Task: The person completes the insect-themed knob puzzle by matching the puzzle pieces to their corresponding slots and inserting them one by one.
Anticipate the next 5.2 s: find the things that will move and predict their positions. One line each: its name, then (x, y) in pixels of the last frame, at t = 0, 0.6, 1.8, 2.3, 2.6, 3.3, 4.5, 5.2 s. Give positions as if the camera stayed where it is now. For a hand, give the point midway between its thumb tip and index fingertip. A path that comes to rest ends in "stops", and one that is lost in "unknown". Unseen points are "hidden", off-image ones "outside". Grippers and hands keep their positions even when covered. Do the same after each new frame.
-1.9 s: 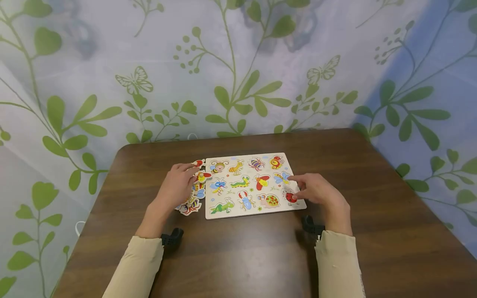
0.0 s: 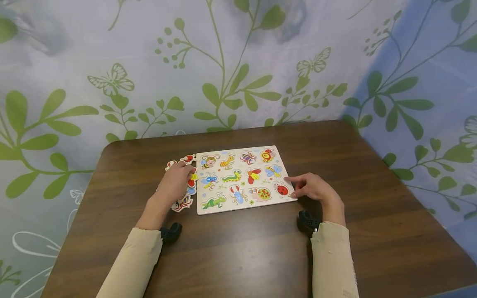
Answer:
red-winged firefly puzzle piece: (192, 180) (206, 172) (256, 176) stops
green caterpillar puzzle piece: hidden hidden (177, 172) (177, 172) (177, 172) hidden hidden (229, 173)
left hand: (196, 174) (209, 170) (259, 173) (260, 173) (254, 175) (189, 160) (186, 167) (229, 173)

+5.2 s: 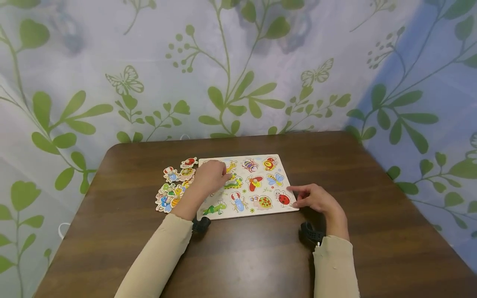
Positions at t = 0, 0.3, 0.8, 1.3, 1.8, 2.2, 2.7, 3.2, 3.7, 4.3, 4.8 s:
yellow-shelled snail puzzle piece: (187, 173) (187, 173) (187, 173) (187, 173) (187, 173) (188, 172) (190, 172) (206, 170) (244, 180) (266, 199) (268, 202)
left hand: (230, 179) (236, 183) (237, 186) (238, 184) (228, 173) (196, 169) (190, 173) (207, 170) (246, 180) (267, 199) (270, 202)

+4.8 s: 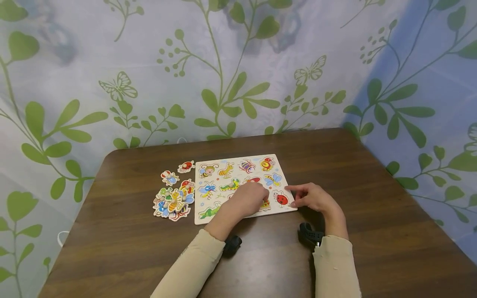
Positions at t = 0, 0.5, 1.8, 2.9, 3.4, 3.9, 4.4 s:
red ladybug puzzle piece: (186, 166) (186, 166) (189, 170) (222, 168) (272, 191) (282, 198) (283, 199)
left hand: (267, 202) (263, 198) (192, 173) (222, 167) (269, 190) (284, 197) (286, 196)

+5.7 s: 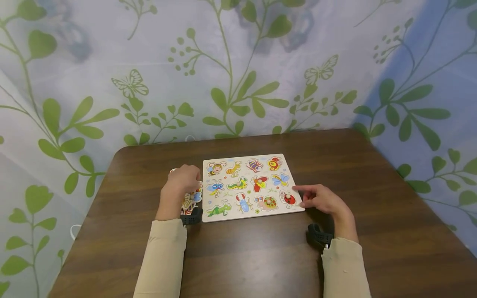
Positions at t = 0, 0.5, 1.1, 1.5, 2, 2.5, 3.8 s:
red and yellow bug puzzle piece: (198, 185) (197, 184) (199, 178) (242, 167) (271, 160) (276, 163) (278, 164)
left hand: (201, 185) (195, 183) (198, 176) (241, 166) (268, 159) (275, 162) (280, 162)

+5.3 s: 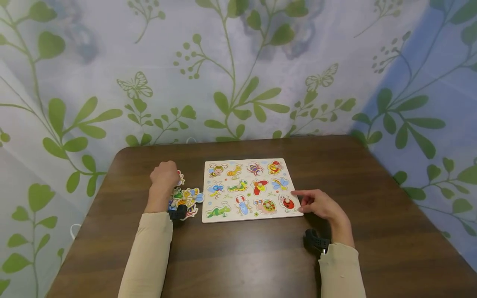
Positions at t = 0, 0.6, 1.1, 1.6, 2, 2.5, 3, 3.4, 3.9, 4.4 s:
blue stag beetle puzzle piece: (180, 178) (208, 177) (233, 195) (244, 206) stops
left hand: (177, 175) (209, 175) (236, 193) (246, 202) (247, 207) (246, 207) (247, 204) (247, 204) (225, 196) (196, 197)

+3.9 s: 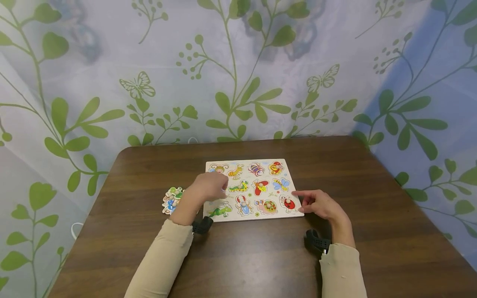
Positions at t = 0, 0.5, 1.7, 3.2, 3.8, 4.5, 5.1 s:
blue-winged dragonfly puzzle piece: (198, 196) (200, 197) (239, 182) (285, 183) (287, 183) (285, 185) (281, 185)
left hand: (226, 196) (198, 197) (237, 187) (284, 184) (288, 185) (284, 185) (262, 174)

